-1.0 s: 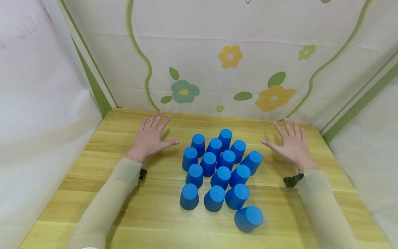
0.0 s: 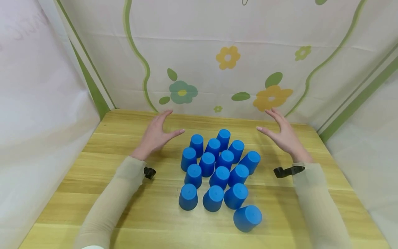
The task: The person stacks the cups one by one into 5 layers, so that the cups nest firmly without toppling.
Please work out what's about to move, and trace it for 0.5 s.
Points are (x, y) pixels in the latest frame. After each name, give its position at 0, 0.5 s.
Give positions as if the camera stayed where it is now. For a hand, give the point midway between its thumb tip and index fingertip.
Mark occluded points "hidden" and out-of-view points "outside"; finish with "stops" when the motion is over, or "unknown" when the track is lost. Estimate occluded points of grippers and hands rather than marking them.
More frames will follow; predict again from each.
left hand: (177, 120) (187, 125)
right hand: (264, 119) (248, 123)

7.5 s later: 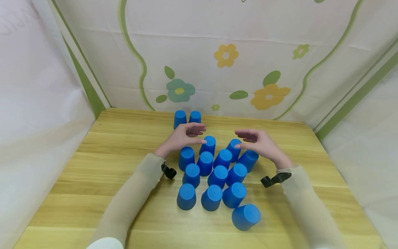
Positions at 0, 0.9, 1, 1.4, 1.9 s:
left hand: (205, 134) (210, 142) stops

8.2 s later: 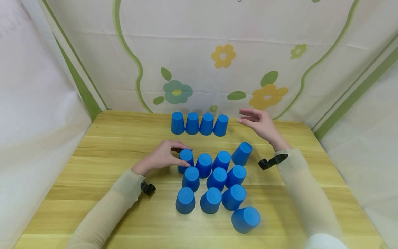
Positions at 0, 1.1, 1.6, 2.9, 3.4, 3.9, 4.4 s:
blue plastic cup: (242, 154) (242, 154) (242, 154) (236, 128) stops
blue plastic cup: (186, 160) (186, 160) (186, 160) (186, 160) (185, 160) (187, 151) (180, 123)
left hand: (190, 158) (189, 159) (189, 159) (189, 159) (189, 159) (189, 147) (184, 119)
right hand: (240, 115) (247, 149) (247, 148) (241, 122) (239, 122) (240, 122) (246, 127)

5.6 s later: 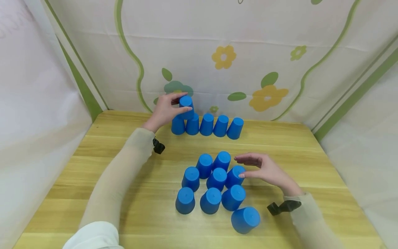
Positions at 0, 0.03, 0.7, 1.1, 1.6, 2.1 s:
blue plastic cup: (235, 176) (235, 176) (237, 175) (237, 174) (242, 161) (243, 144)
right hand: (239, 167) (239, 168) (240, 173) (241, 170) (248, 156) (251, 139)

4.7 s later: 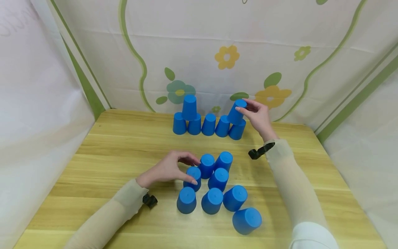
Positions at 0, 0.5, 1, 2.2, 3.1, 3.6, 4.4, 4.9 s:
blue plastic cup: (193, 178) (192, 178) (192, 178) (191, 174) (189, 157) (192, 147) (200, 124) (212, 95)
left hand: (198, 173) (196, 176) (196, 177) (194, 172) (190, 153) (192, 142) (202, 120) (212, 88)
right hand: (241, 103) (244, 103) (247, 106) (230, 150) (226, 158) stops

